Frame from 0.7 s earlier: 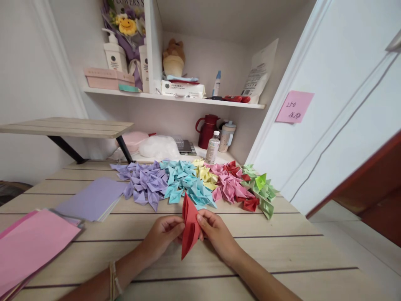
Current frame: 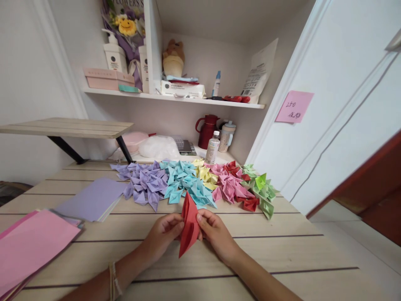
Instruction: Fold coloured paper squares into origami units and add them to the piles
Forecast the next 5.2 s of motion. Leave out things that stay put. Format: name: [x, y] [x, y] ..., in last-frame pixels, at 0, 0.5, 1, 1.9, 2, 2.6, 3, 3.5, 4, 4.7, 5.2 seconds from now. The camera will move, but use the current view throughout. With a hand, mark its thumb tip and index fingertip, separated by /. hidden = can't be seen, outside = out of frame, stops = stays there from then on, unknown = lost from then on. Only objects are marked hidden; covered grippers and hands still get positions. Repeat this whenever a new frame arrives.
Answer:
red origami paper: [189, 224] [189, 226] [179, 237] [184, 227] [187, 223] [191, 227] [190, 223] [189, 219] [186, 224] [186, 232] [186, 220]
left hand: [187, 224]/[187, 230] [188, 229]/[187, 222] [185, 229]/[182, 219] [175, 220]/[184, 212] [179, 220]/[185, 212] [181, 222]/[183, 216] [179, 216]/[179, 215] [183, 222]/[184, 214] [185, 225]/[185, 217] [184, 221]/[183, 226] [187, 226]/[184, 225]
right hand: [198, 214]/[194, 223] [197, 214]/[192, 222] [189, 219]/[188, 223] [186, 233]/[189, 211] [192, 226]/[193, 213] [200, 223]/[198, 218] [201, 215]/[202, 214] [199, 221]/[193, 216] [192, 228]/[188, 216] [193, 228]/[186, 228] [189, 227]/[191, 228]

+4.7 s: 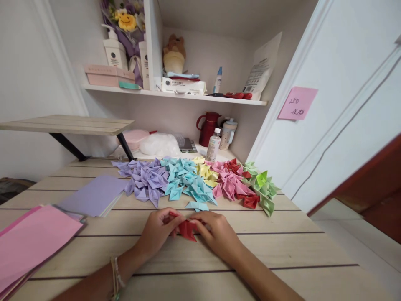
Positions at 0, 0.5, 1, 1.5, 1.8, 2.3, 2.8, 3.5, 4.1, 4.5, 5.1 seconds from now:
red origami paper: [186, 227] [187, 216] [191, 225] [192, 225] [193, 228] [194, 227] [189, 225] [190, 227] [192, 215] [187, 206] [191, 214]
left hand: [184, 217]/[183, 222] [187, 221]/[185, 221] [189, 228]/[187, 229] unknown
right hand: [193, 224]/[186, 224] [190, 223]/[191, 224] [195, 221]/[193, 226] [195, 219]/[192, 224] [193, 229]/[190, 220] [196, 222]/[193, 221] [194, 223]/[192, 225] [195, 219]/[192, 219] [195, 217]/[196, 220] [195, 214]/[194, 206] [195, 222]/[193, 217]

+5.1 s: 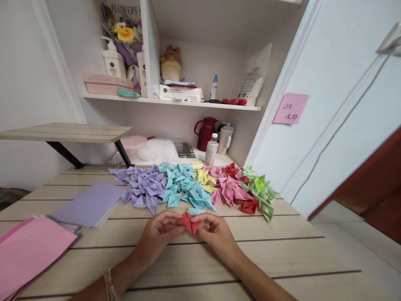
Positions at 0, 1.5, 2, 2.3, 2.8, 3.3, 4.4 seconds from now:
red origami paper: [189, 222] [188, 234] [188, 237] [186, 238] [182, 237] [179, 235] [181, 222]
left hand: [183, 231]/[181, 221] [185, 227]/[186, 225] [187, 235]/[189, 221] [185, 230]/[184, 238] [183, 227]/[181, 235] [179, 219]/[178, 223] [181, 222]/[179, 223]
right hand: [193, 231]/[191, 225] [196, 231]/[190, 228] [190, 232]/[187, 225] [191, 235]/[189, 236] [189, 234]/[188, 236] [188, 239]/[186, 239] [191, 234]/[189, 225]

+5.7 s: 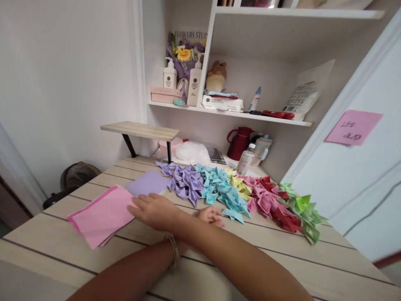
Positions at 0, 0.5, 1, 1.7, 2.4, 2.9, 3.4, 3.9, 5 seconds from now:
light pink origami paper: [105, 215] [136, 213] [237, 220] [242, 206] [236, 211] [237, 207] [240, 220] [240, 215] [248, 240]
right hand: [140, 214]/[134, 213] [162, 204]/[159, 205] [262, 219]/[253, 213] [255, 214]/[250, 214] [244, 235]/[238, 215] [244, 224]/[241, 216] [243, 234]/[237, 217] [247, 221]/[241, 208] [245, 231]/[237, 230]

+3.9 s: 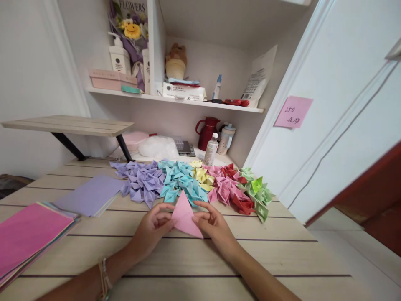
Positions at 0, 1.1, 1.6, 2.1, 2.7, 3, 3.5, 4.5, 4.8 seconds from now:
light pink origami paper: [185, 217] [188, 245] [186, 235] [185, 221] [186, 222] [185, 219] [181, 222] [186, 229] [184, 224]
left hand: [177, 221]/[175, 212] [180, 225]/[182, 223] [179, 229]/[178, 226] [177, 221]/[175, 215] [177, 221]/[176, 219] [178, 226]/[176, 216] [176, 218]/[177, 224] [181, 229]/[181, 222] [179, 224]/[181, 222]
right hand: [195, 220]/[195, 205] [193, 232]/[184, 232] [191, 225]/[191, 225] [193, 222]/[192, 216] [197, 215]/[196, 213] [194, 222]/[190, 212] [189, 230]/[183, 226] [193, 224]/[187, 221] [191, 223]/[191, 221]

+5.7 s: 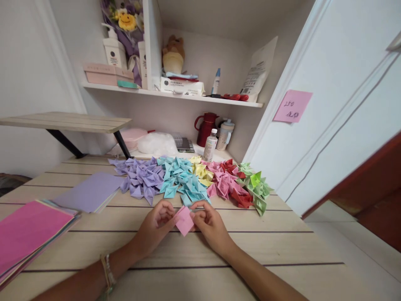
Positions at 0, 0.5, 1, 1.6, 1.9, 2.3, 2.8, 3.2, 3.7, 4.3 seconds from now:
light pink origami paper: [184, 221] [184, 219] [183, 217] [184, 216] [188, 219] [189, 224] [187, 220] [181, 223] [182, 233] [178, 232]
left hand: [179, 218]/[175, 216] [180, 222]/[183, 216] [177, 215]/[179, 215] [177, 216]/[178, 218] [180, 221]/[179, 231] [184, 235]/[184, 227] [182, 223]/[183, 221] [180, 220]/[181, 220] [182, 226]/[181, 229] [181, 226]/[173, 226]
right hand: [191, 214]/[191, 212] [186, 223]/[187, 212] [188, 221]/[184, 215] [192, 215]/[188, 211] [194, 211]/[191, 207] [193, 212]/[189, 209] [193, 214]/[190, 210] [186, 230]/[187, 221] [184, 233]/[187, 231] [185, 244]/[186, 226]

